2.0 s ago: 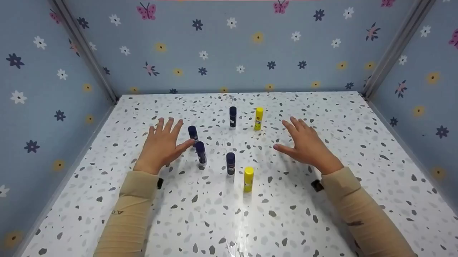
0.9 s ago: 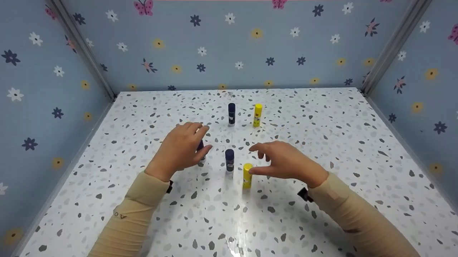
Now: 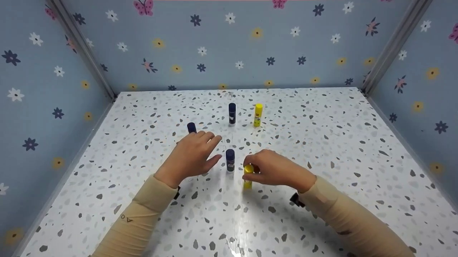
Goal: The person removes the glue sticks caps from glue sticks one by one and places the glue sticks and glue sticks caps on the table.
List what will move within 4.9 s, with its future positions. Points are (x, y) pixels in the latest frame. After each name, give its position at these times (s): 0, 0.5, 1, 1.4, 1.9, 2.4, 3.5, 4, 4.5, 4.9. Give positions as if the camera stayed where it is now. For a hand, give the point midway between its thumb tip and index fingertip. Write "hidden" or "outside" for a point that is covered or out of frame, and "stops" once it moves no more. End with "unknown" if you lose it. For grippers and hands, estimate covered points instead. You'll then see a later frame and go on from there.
yellow glue stick: (248, 181) (249, 158) (249, 132) (250, 133) (251, 138) (251, 141) (252, 147) (250, 148) (232, 139) (230, 140)
yellow glue stick cap: (248, 169) (258, 151) (266, 133) (264, 132) (260, 136) (260, 139) (261, 144) (262, 146) (281, 133) (269, 146)
left hand: (216, 144) (223, 138) (235, 133) (238, 128) (237, 131) (235, 135) (241, 145) (238, 147) (220, 141) (224, 143)
right hand: (240, 171) (247, 151) (255, 131) (254, 130) (250, 133) (249, 137) (251, 142) (255, 142) (272, 133) (260, 145)

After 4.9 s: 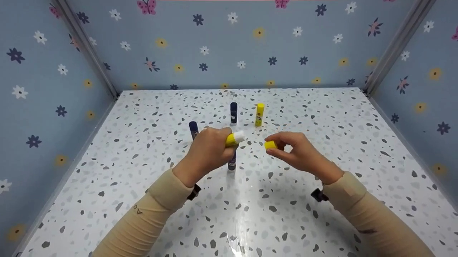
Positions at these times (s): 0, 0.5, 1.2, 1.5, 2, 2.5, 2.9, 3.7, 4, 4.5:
yellow glue stick: (232, 139) (230, 145) (234, 151) (237, 155) (241, 166) (238, 180) (236, 184) stops
yellow glue stick cap: (270, 146) (264, 165) (268, 186) (268, 188) (267, 188) (265, 188) stops
left hand: (225, 142) (236, 148) (233, 153) (237, 157) (240, 168) (236, 181) (234, 183) (233, 184) (233, 184) (226, 179)
right hand: (261, 144) (256, 162) (261, 186) (261, 188) (260, 189) (259, 190) (258, 190) (257, 189) (257, 188) (255, 184)

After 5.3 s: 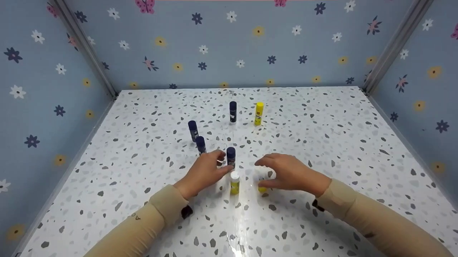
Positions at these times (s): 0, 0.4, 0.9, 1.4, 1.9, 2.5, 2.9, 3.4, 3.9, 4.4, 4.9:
dark blue glue stick: (231, 161) (230, 160) (231, 158) (228, 149) (229, 139) (238, 140) (242, 141) (244, 141) (245, 141) (245, 142) (246, 146)
dark blue glue stick cap: (230, 151) (230, 151) (231, 149) (231, 140) (236, 131) (248, 138) (252, 141) (255, 140) (254, 140) (253, 142) (254, 145)
left hand: (225, 159) (229, 160) (230, 160) (227, 152) (227, 139) (232, 137) (235, 138) (235, 137) (233, 136) (233, 140) (233, 145)
right hand: (252, 172) (251, 168) (253, 163) (254, 151) (254, 137) (247, 135) (245, 138) (245, 140) (244, 140) (243, 142) (245, 145)

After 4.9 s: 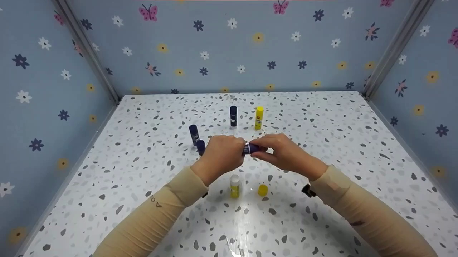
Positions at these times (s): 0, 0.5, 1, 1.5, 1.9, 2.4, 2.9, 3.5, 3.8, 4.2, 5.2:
dark blue glue stick: (245, 149) (245, 152) (244, 153) (232, 148) (232, 147) (230, 146) (230, 145) (231, 144) (231, 144) (231, 147) (234, 169)
dark blue glue stick cap: (254, 148) (254, 151) (256, 152) (270, 144) (269, 146) (262, 158) (261, 169) (260, 175) stops
left hand: (233, 149) (234, 152) (230, 153) (220, 149) (223, 148) (233, 148) (231, 146) (230, 146) (231, 144) (232, 146) (231, 169)
right hand: (245, 149) (245, 151) (250, 151) (263, 144) (261, 144) (256, 157) (254, 167) (255, 175) stops

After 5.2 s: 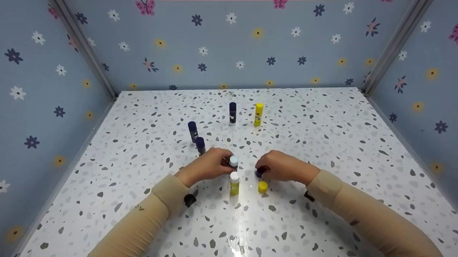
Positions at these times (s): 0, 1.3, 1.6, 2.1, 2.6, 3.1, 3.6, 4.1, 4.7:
dark blue glue stick: (201, 149) (201, 149) (201, 149) (201, 150) (202, 149) (203, 140) (208, 131) (225, 126) (241, 131)
dark blue glue stick cap: (200, 141) (200, 141) (200, 141) (200, 141) (201, 140) (202, 132) (210, 122) (232, 120) (249, 130)
left hand: (231, 166) (205, 158) (195, 153) (199, 151) (201, 149) (201, 133) (208, 131) (220, 125) (233, 129)
right hand: (255, 172) (254, 168) (253, 164) (254, 156) (256, 156) (256, 149) (253, 141) (248, 132) (242, 130)

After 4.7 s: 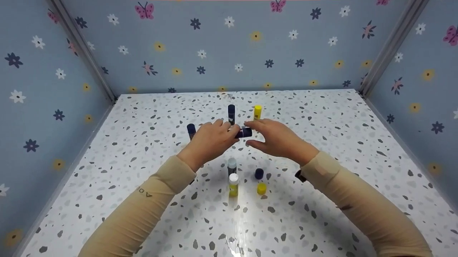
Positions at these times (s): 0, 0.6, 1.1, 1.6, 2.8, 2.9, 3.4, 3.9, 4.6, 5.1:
dark blue glue stick: (240, 133) (241, 133) (243, 132) (245, 130) (223, 130) stops
dark blue glue stick cap: (248, 132) (249, 132) (250, 131) (253, 130) (266, 133) (267, 132) (265, 134) (260, 145) (258, 158) (258, 161)
left hand: (231, 131) (230, 132) (232, 126) (235, 127) (211, 131) (211, 131) (213, 134) (220, 133) stops
right hand: (241, 132) (241, 133) (242, 132) (244, 130) (258, 133) (258, 133) (258, 133) (254, 145) (252, 158) (251, 161)

